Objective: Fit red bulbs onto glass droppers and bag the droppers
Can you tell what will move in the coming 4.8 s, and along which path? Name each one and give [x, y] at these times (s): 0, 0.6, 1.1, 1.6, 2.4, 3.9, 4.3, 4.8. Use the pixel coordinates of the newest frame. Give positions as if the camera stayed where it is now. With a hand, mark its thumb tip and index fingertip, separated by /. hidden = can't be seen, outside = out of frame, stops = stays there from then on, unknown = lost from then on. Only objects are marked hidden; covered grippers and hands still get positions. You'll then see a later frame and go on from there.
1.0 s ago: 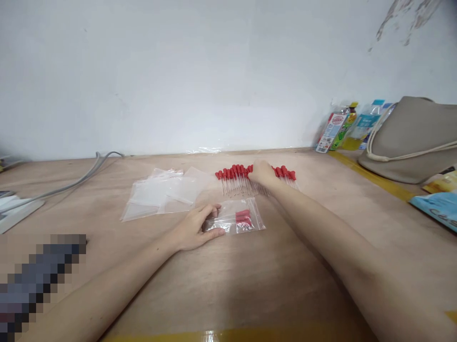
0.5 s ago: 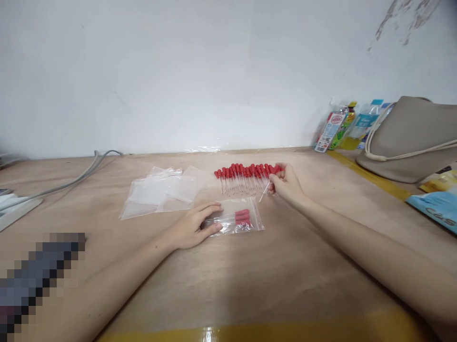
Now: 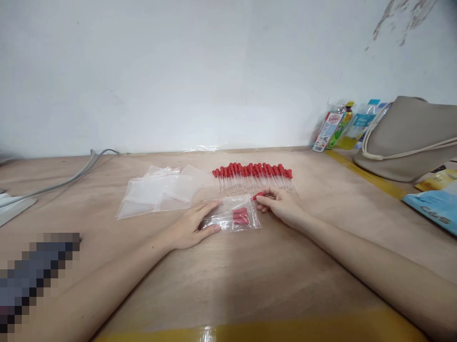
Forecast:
clear zip bag: [232, 215] [231, 214] [231, 214] [231, 214] [230, 214] [232, 211] [240, 205] [217, 180]
clear zip bag: [184, 185] [184, 185] [184, 185] [184, 185] [184, 185] [184, 185] [183, 185] [172, 175]
glass dropper with red bulb: [244, 202] [232, 209] [232, 210] [232, 210] [232, 210] hidden hidden hidden
glass dropper with red bulb: hidden hidden hidden [270, 186] [248, 202] [233, 204] hidden hidden
left hand: [218, 227]/[223, 203] [219, 227]/[224, 203] [219, 228]/[225, 210] [220, 227]/[223, 213] [219, 227]/[223, 206] [216, 219]/[220, 200] [177, 191]/[169, 183] [160, 184]/[162, 181]
right hand: [257, 197]/[261, 196] [250, 201]/[254, 203] [250, 174]/[248, 167] [268, 178]/[279, 163] [261, 198]/[261, 193] [244, 199]/[253, 204] [255, 191]/[258, 195] [229, 173]/[229, 174]

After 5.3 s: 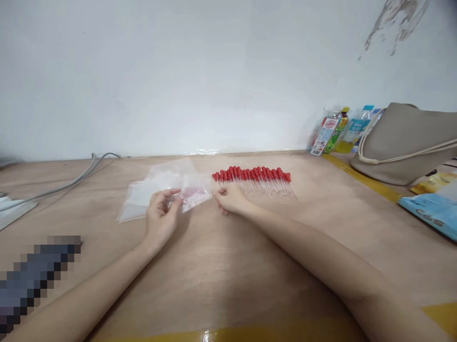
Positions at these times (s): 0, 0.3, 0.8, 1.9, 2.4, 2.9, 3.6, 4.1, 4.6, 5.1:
clear zip bag: [177, 185] [224, 221] [223, 232] [226, 227] [227, 224] [228, 223] [229, 221] stops
glass dropper with red bulb: hidden hidden hidden [267, 206] [266, 201] [243, 215] [234, 221] [231, 225] stops
glass dropper with red bulb: hidden hidden hidden hidden hidden hidden hidden hidden [240, 174] [252, 183]
left hand: [187, 200]/[185, 194] [223, 232]/[222, 226] [215, 232]/[218, 227] [222, 238]/[229, 218] [225, 235]/[228, 216] unknown
right hand: [215, 193]/[216, 197] [237, 178]/[238, 180] [231, 178]/[233, 175] [261, 202]/[269, 186] [261, 195]/[269, 187] [253, 214]/[249, 208] [246, 221]/[240, 221] [247, 187]/[246, 189] [238, 168]/[239, 170] unknown

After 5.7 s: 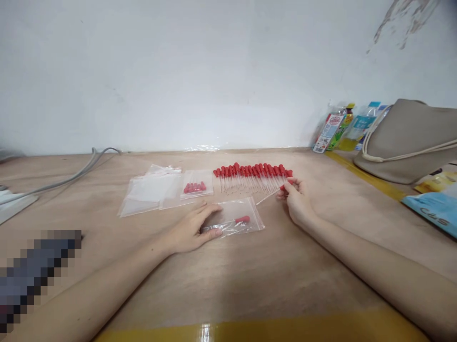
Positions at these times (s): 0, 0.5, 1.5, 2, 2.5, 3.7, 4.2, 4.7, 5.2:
glass dropper with red bulb: [273, 195] [255, 204] [236, 221] [236, 221] [236, 221] hidden hidden hidden hidden
glass dropper with red bulb: hidden hidden hidden [237, 174] hidden [237, 217] stops
glass dropper with red bulb: hidden hidden hidden hidden hidden hidden [257, 172] [266, 168] [254, 205]
left hand: [219, 231]/[224, 210] [221, 228]/[224, 207] [222, 228]/[218, 221] [220, 228]/[218, 225] [222, 230]/[227, 211] [222, 230]/[229, 213] [221, 228]/[230, 213] [222, 230]/[229, 213] [222, 231]/[228, 207]
right hand: [282, 183]/[288, 181] [265, 194]/[271, 191] [253, 189]/[251, 189] [234, 171]/[236, 170] unknown

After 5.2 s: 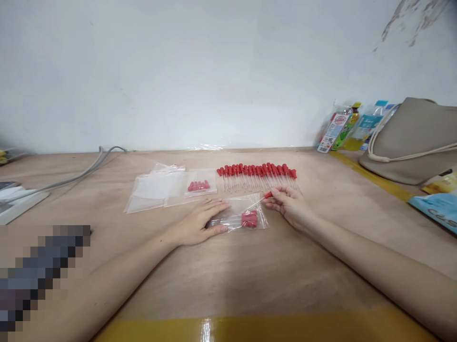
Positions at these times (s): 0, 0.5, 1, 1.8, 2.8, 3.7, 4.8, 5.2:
clear zip bag: [239, 213] [238, 212] [239, 213] [239, 213] [238, 211] [238, 209] [199, 185] [201, 184]
glass dropper with red bulb: [257, 203] [240, 210] [239, 212] [239, 212] hidden hidden hidden hidden
glass dropper with red bulb: hidden hidden [270, 177] [273, 186] [239, 209] hidden hidden hidden
left hand: [226, 229]/[231, 205] [227, 228]/[233, 204] [226, 229]/[233, 210] [225, 229]/[233, 210] [226, 228]/[232, 204] [224, 222]/[228, 199] [200, 176]/[194, 167] [182, 188]/[164, 177]
right hand: [269, 189]/[274, 192] [254, 205]/[254, 203] [266, 176]/[268, 177] [271, 175]/[280, 171] [251, 204]/[255, 199] [251, 196]/[251, 200] [259, 204]/[258, 206] [258, 205]/[256, 208]

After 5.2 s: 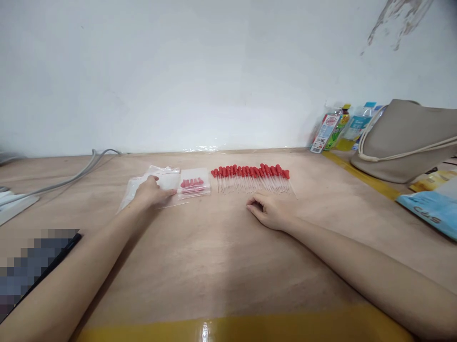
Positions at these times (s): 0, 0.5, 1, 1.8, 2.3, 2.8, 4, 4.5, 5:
clear zip bag: [161, 190] [174, 171] [224, 211] [228, 213] stops
glass dropper with red bulb: hidden hidden hidden [261, 198] [263, 195] [245, 205] [233, 219] stops
left hand: [176, 190]/[159, 179] [172, 175]/[175, 168] [221, 237]/[230, 217] [220, 225]/[222, 207] [221, 225]/[223, 206] [223, 223]/[225, 204] [218, 229]/[214, 219] [217, 227]/[216, 220] [218, 228]/[223, 209]
right hand: [252, 206]/[250, 209] [254, 200]/[251, 200] [252, 167]/[252, 169] [273, 179]/[277, 182] [275, 180]/[279, 182] [256, 203]/[257, 199] [255, 182]/[253, 182] [249, 177]/[248, 165] [265, 187]/[273, 178]

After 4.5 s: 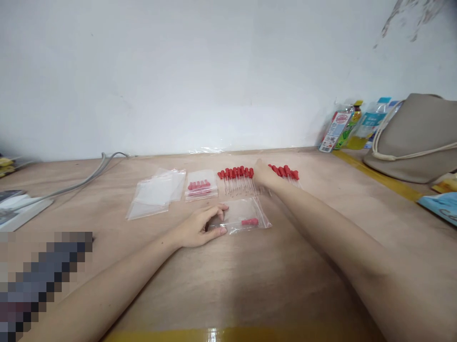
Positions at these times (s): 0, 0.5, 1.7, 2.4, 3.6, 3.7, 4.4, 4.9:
glass dropper with red bulb: hidden [273, 194] [269, 199] [242, 215] [243, 216] [243, 216] [243, 216] hidden
glass dropper with red bulb: hidden hidden hidden hidden [278, 184] [278, 187] [253, 203] [239, 212]
left hand: [225, 230]/[224, 223] [226, 230]/[231, 211] [227, 230]/[231, 208] [227, 230]/[230, 212] [228, 231]/[233, 212] [227, 231]/[233, 213] [228, 231]/[233, 208] [227, 231]/[232, 209]
right hand: [255, 178]/[255, 166] [273, 189]/[281, 179] [272, 195]/[278, 193] [259, 210]/[254, 206] [275, 182]/[286, 163] [276, 187]/[288, 171] [260, 199]/[262, 197] [253, 207]/[253, 213]

